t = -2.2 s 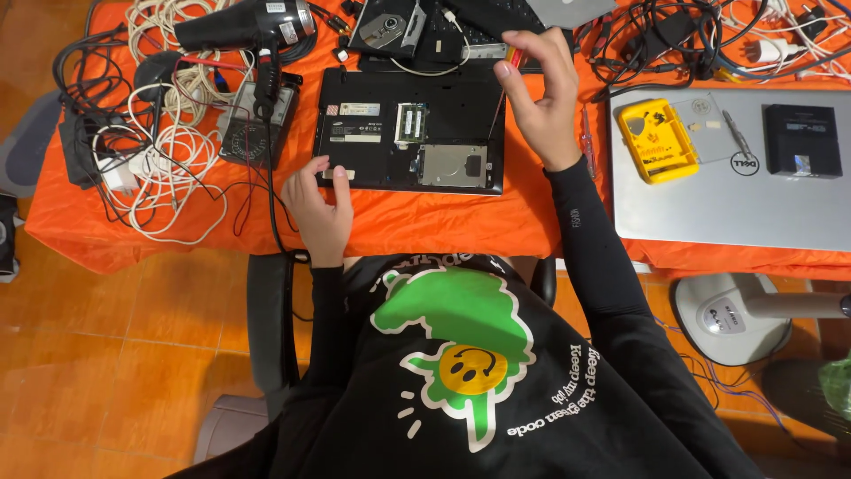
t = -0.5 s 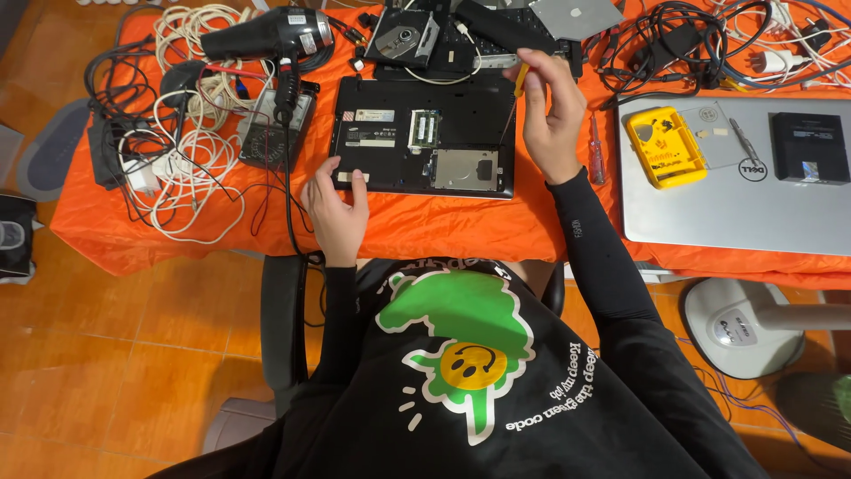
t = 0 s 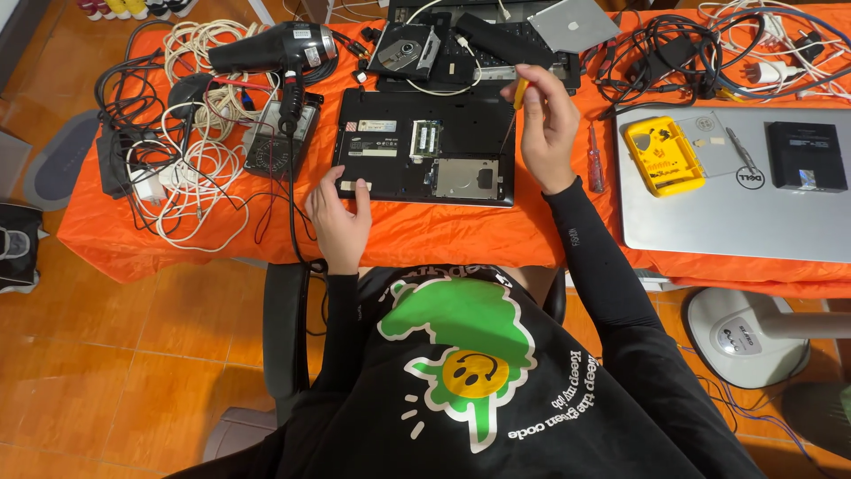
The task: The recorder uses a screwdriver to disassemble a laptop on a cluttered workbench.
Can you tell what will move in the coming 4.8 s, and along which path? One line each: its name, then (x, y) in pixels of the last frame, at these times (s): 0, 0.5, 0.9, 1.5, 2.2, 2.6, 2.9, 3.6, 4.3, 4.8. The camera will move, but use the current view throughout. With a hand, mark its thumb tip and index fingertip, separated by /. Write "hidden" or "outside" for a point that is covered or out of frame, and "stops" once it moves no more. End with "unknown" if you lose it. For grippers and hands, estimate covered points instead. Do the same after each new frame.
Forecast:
right hand: (528, 88)/(519, 69) (534, 84)/(530, 61) (526, 86)/(519, 61) (533, 83)/(528, 53) (516, 90)/(525, 63) stops

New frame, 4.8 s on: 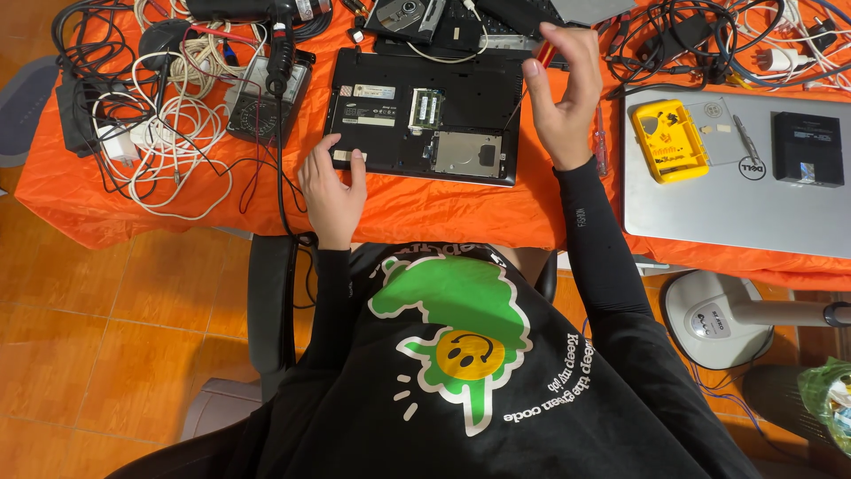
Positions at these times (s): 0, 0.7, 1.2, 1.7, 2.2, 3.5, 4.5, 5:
right hand: (528, 59)/(544, 29) (543, 58)/(545, 31) (549, 56)/(550, 36) (541, 58)/(544, 31) (541, 57)/(541, 29) (539, 56)/(544, 31) (537, 57)/(541, 29) (529, 58)/(544, 31)

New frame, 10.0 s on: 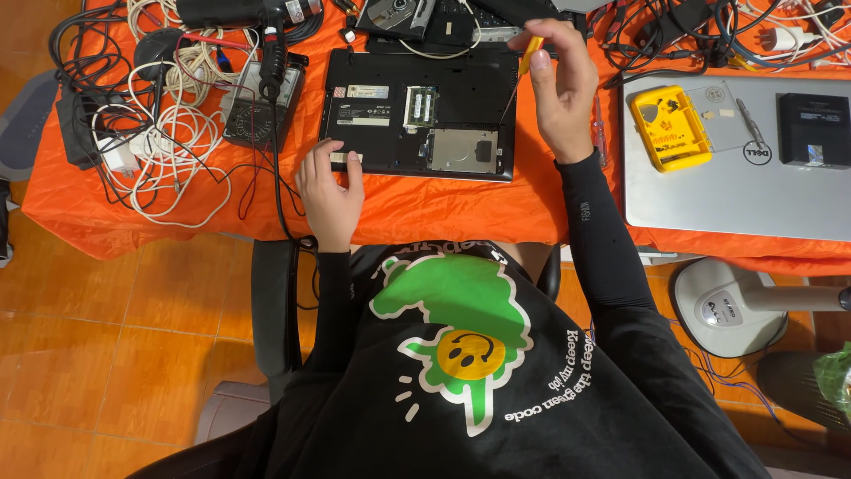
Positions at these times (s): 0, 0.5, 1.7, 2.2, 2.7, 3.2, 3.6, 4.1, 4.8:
right hand: (529, 56)/(527, 31) (522, 59)/(526, 30) (518, 59)/(533, 33) (522, 58)/(537, 31) (523, 57)/(531, 33) (532, 53)/(529, 27) (532, 56)/(527, 31) (533, 57)/(528, 31) (510, 65)/(521, 40)

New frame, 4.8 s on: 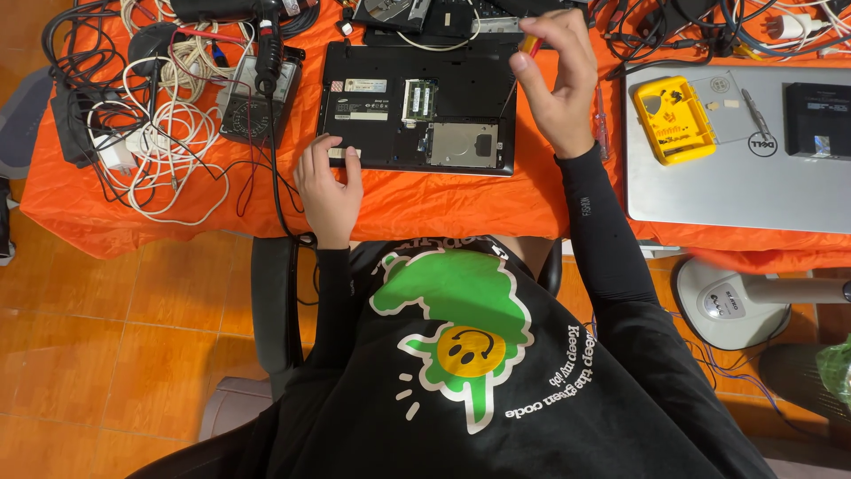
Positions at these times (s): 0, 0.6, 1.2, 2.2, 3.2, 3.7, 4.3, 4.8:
yellow and red screwdriver: (517, 72) (521, 69) (520, 69) (520, 66) (522, 64) (526, 59) (526, 90) (546, 83)
left hand: (351, 151)/(337, 142) (351, 151)/(339, 143) (352, 151)/(339, 143) (352, 153)/(339, 144) (354, 153)/(341, 143) (361, 150)/(346, 142) (417, 160)/(401, 121) (470, 172)/(476, 121)
right hand: (513, 54)/(525, 27) (524, 50)/(522, 23) (522, 48)/(530, 34) (522, 43)/(528, 19) (525, 39)/(523, 14) (524, 38)/(521, 16) (550, 84)/(548, 79) (546, 99)/(569, 70)

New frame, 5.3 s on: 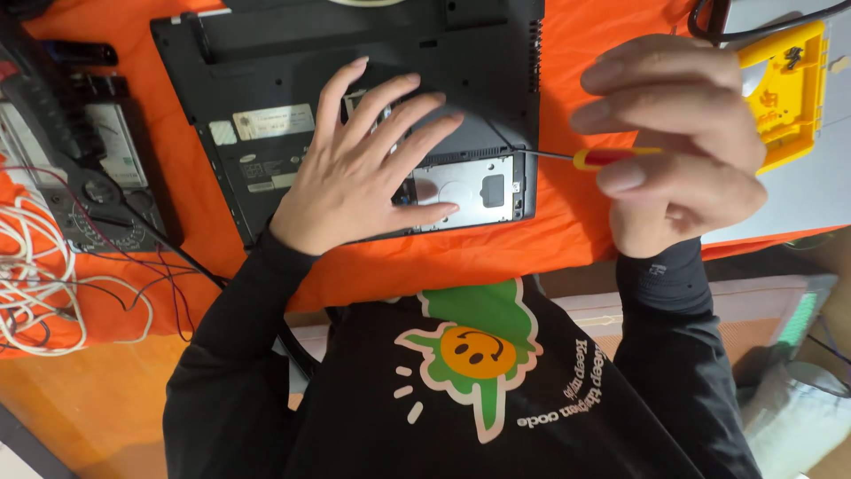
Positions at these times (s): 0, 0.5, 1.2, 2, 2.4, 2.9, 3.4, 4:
yellow and red screwdriver: (582, 158) (611, 200) (534, 246) (517, 244) (527, 243) (521, 243) (534, 228) (521, 234)
left hand: (458, 210)/(453, 119) (439, 208)/(440, 129) (433, 237)/(434, 177) (446, 277)/(460, 183) (446, 267)/(464, 175) (445, 263)/(468, 173) stops
right hand: (584, 211)/(609, 181) (596, 216)/(639, 217) (538, 268)/(529, 270) (516, 253)/(515, 245) (549, 234)/(544, 219) (546, 238)/(549, 221) (563, 219)/(572, 198) (555, 220)/(564, 204)

